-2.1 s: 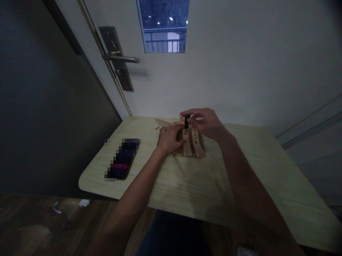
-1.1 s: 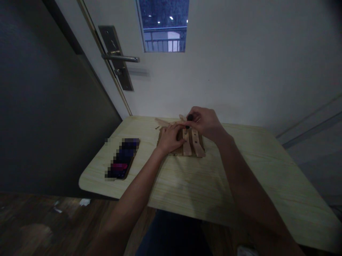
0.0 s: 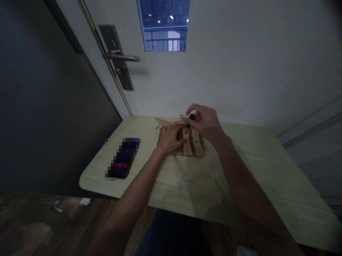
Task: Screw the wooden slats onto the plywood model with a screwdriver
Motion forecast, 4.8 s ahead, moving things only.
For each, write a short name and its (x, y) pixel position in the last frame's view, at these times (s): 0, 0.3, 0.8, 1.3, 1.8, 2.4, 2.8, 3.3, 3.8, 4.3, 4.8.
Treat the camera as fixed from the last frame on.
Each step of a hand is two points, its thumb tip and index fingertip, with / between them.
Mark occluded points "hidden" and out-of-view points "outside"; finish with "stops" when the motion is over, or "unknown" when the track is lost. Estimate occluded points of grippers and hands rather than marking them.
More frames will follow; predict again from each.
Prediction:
right hand: (182, 119)/(187, 118) (187, 121)/(184, 115) (183, 123)/(192, 121) (178, 122)/(189, 123) (180, 119)/(187, 117) (180, 120)/(193, 119) (189, 120)/(181, 117) (178, 122)/(190, 120) (185, 120)/(185, 118) (179, 117)/(191, 118) (178, 123)/(185, 126)

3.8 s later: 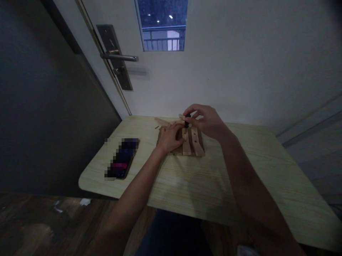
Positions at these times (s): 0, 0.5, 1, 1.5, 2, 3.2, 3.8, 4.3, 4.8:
right hand: (184, 120)/(184, 117) (178, 117)/(191, 118) (177, 123)/(184, 125) (185, 126)/(185, 126) (180, 119)/(192, 124) (185, 123)/(190, 122) (177, 122)/(191, 124) (186, 127)/(189, 127) (182, 125)/(187, 124)

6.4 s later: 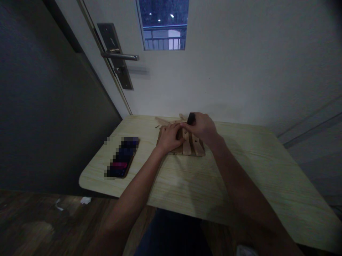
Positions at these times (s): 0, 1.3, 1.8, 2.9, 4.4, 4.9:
right hand: (181, 123)/(188, 123) (185, 126)/(188, 122) (183, 124)/(185, 124) (186, 124)/(185, 120) (188, 122)/(192, 114) (186, 124)/(187, 116)

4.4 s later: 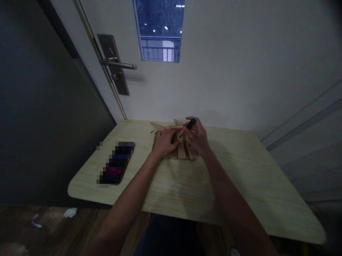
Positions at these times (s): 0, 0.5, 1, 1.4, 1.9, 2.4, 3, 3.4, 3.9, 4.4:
small black-handled screwdriver: (190, 126) (188, 126) (184, 128) stops
right hand: (182, 128)/(186, 120) (181, 129)/(182, 122) (187, 124)/(180, 116) (180, 123)/(182, 122) (181, 116)/(179, 119) (183, 119)/(180, 118) (184, 120)/(181, 117) (180, 123)/(178, 119) (181, 123)/(181, 119) (181, 124)/(178, 116)

